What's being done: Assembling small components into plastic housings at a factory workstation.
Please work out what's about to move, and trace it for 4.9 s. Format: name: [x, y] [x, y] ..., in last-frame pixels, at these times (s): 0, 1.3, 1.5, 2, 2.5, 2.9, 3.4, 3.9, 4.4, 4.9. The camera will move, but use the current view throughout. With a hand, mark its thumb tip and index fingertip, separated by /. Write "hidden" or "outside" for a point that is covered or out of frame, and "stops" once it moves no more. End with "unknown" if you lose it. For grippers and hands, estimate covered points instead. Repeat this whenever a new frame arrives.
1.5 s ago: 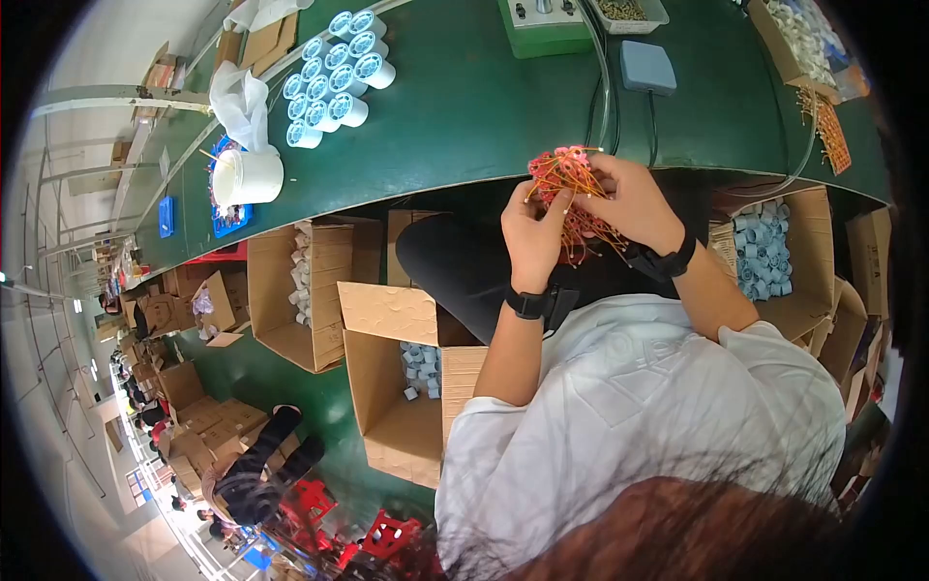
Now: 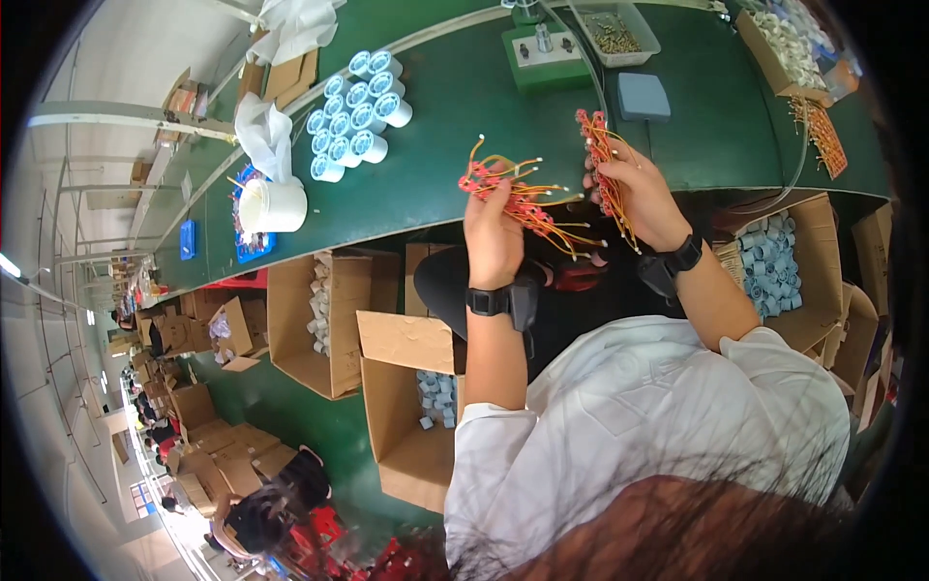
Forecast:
red circuit board strips with orange wires: [511, 203] [464, 161] stops
red circuit board strips with orange wires: [601, 171] [588, 244] [591, 249] [599, 256] [601, 260] [601, 254] [605, 260] [600, 262] [593, 252] [590, 251]
left hand: [507, 181]/[504, 164] [579, 221]/[599, 213] [585, 222]/[605, 216] [599, 217]/[610, 213] [600, 221]/[610, 218] [602, 229]/[612, 225] [604, 239]/[612, 234] [598, 230]/[607, 228] [586, 220]/[601, 226] [577, 228]/[590, 223]
right hand: [597, 166]/[584, 143] [592, 186]/[586, 186] [595, 192]/[586, 191] [599, 202]/[594, 192] [603, 215]/[597, 195] [609, 199]/[608, 203] [597, 215]/[613, 212] [589, 218]/[598, 203] [589, 202]/[590, 208] [590, 218]/[591, 207]

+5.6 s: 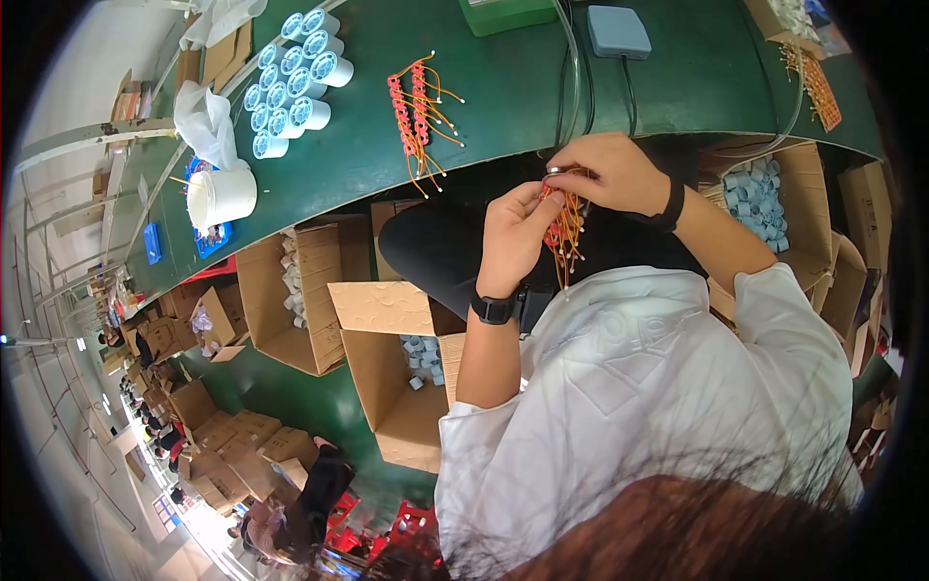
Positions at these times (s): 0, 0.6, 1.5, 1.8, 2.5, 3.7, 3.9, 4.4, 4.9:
red circuit board strips with orange wires: [565, 221] [548, 213] [547, 219] [548, 211] [553, 214] [559, 200] [559, 207] [608, 119] [696, 28]
left hand: [559, 195]/[566, 189] [530, 202]/[542, 175] [533, 195]/[533, 178] [542, 197]/[539, 177] [539, 191]/[537, 180] [542, 194]/[536, 174] [538, 193]/[531, 174] [598, 108]/[592, 96] [700, 3]/[695, 0]
right hand: [559, 178]/[558, 166] [577, 132]/[563, 164] [540, 171]/[560, 186] [539, 173]/[560, 173] [541, 170]/[572, 175] [557, 148]/[546, 174] [543, 172]/[538, 171] [615, 88]/[617, 77] outside

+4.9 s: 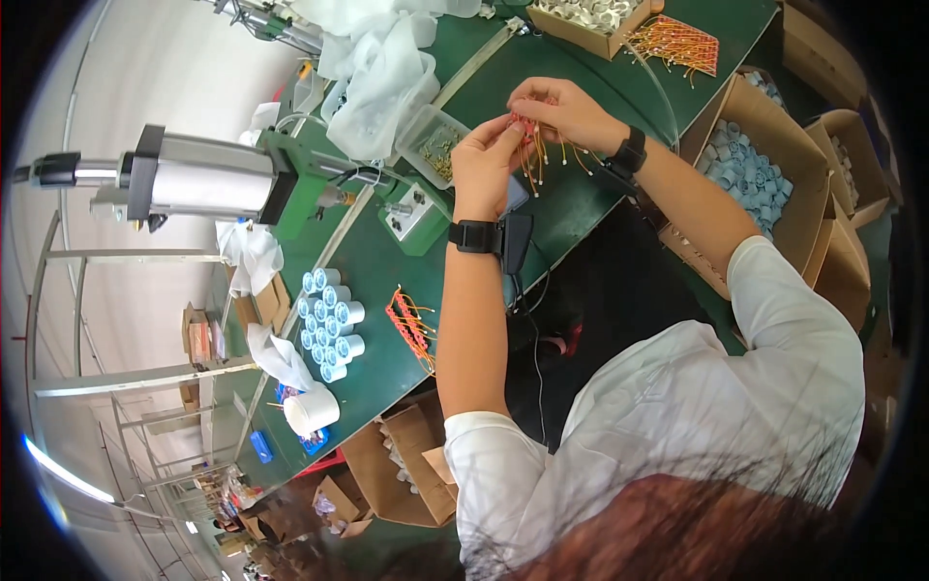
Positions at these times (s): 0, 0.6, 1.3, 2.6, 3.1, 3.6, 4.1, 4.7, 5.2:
red circuit board strips with orange wires: [411, 327] [411, 327] [411, 327] [510, 302] [535, 324] [537, 334] [532, 355] [492, 325] [492, 328]
red circuit board strips with orange wires: [534, 141] [529, 108] [498, 134] stops
left hand: [518, 122]/[519, 116] [506, 85]/[506, 89] [404, 334]/[388, 342] [490, 322]/[492, 301] [509, 311]/[518, 301] [509, 325]/[520, 315] [503, 349]/[486, 323] [471, 372]/[462, 323] [462, 361]/[456, 329]
right hand: [517, 99]/[516, 111] [507, 78]/[512, 77] [604, 114]/[596, 103] [472, 278]/[477, 281] [499, 302]/[499, 300] [508, 297]/[512, 299] [492, 340]/[499, 337] [494, 291]/[501, 294] [495, 296]/[507, 304]

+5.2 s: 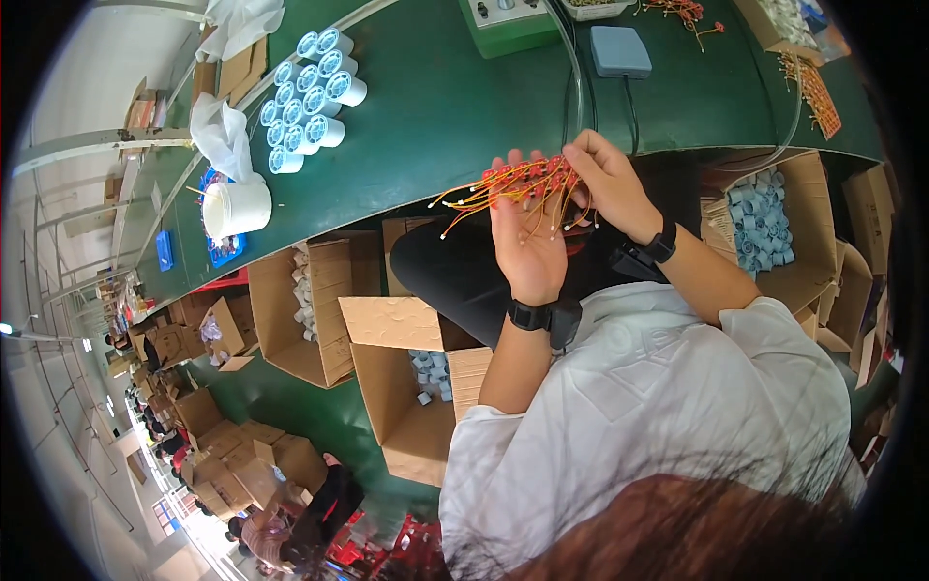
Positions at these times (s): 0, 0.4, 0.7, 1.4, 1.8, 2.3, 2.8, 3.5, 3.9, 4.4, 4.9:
red circuit board strips with orange wires: [523, 183] [520, 192] [517, 200] [512, 205] [512, 207] [523, 207] [522, 211] [524, 200] [528, 195] [541, 155] [606, 69]
left hand: [497, 200]/[496, 160] [539, 190]/[524, 155] [519, 193]/[508, 161] [511, 199]/[503, 176] [511, 201]/[501, 175] [522, 202]/[511, 183] [522, 207]/[509, 190] [511, 206]/[502, 186] [531, 193]/[518, 178] [559, 146]/[545, 131] [642, 63]/[630, 43]
right hand: [568, 146]/[571, 163] [562, 162]/[566, 169] [559, 170]/[561, 174] [559, 166]/[556, 167] [543, 181]/[545, 173] [548, 178]/[556, 172] [546, 182]/[561, 169] [542, 179]/[544, 169] [552, 169]/[551, 156] [576, 128]/[585, 114] [654, 58]/[641, 59]

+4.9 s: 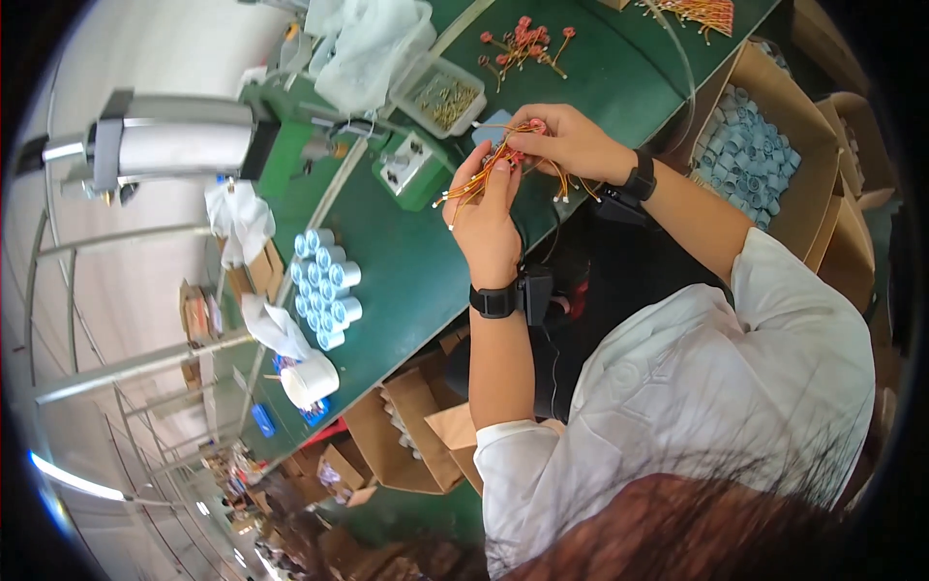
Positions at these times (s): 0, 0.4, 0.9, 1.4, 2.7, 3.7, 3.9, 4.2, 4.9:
red circuit board strips with orange wires: [502, 160] [511, 81] [497, 46] [496, 41] hidden hidden hidden hidden hidden
red circuit board panel with orange wires: [700, 12] [700, 12] [700, 12] [700, 12] [678, 9] outside outside outside [517, 251]
left hand: [499, 160]/[488, 142] [519, 75]/[511, 68] [494, 46]/[486, 40] [496, 45]/[489, 38] [463, 223]/[451, 202] [451, 301]/[445, 294] [457, 307]/[450, 301] [451, 320]/[445, 315] [462, 266]/[470, 253]
right hand: [510, 142]/[507, 146] [532, 61]/[531, 50] [511, 37]/[506, 23] [507, 47]/[500, 38] [694, 26]/outside outside outside outside [506, 232]/[494, 224]

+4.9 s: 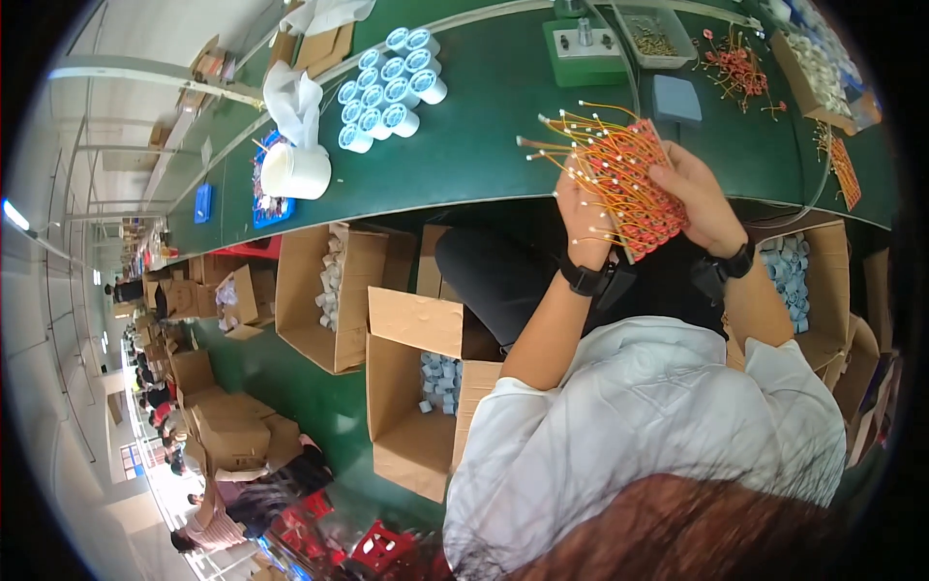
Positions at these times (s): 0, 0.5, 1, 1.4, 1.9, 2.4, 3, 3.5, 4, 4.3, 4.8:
red circuit board panel with orange wires: [627, 189] [612, 209] [620, 213] [617, 209] [623, 202] [624, 194] [622, 187] [635, 166] [600, 189] [575, 200] [613, 200]
left hand: [592, 158]/[603, 154] [551, 180]/[568, 176] [573, 180]/[577, 184] [572, 188]/[576, 187] [578, 196]/[581, 199] [583, 199]/[584, 204] [590, 204]/[588, 211] [574, 222]/[568, 224] [589, 235]/[575, 200] [548, 213]/[546, 197] [561, 176]/[555, 187]
right hand: [656, 164]/[639, 151] [628, 196]/[634, 184] [637, 206]/[648, 194] [629, 204]/[643, 195] [633, 197]/[646, 186] [632, 189]/[646, 180] [631, 183]/[646, 176] [650, 170]/[654, 145] [619, 208]/[620, 161] [663, 184]/[679, 128] [629, 209]/[618, 192]

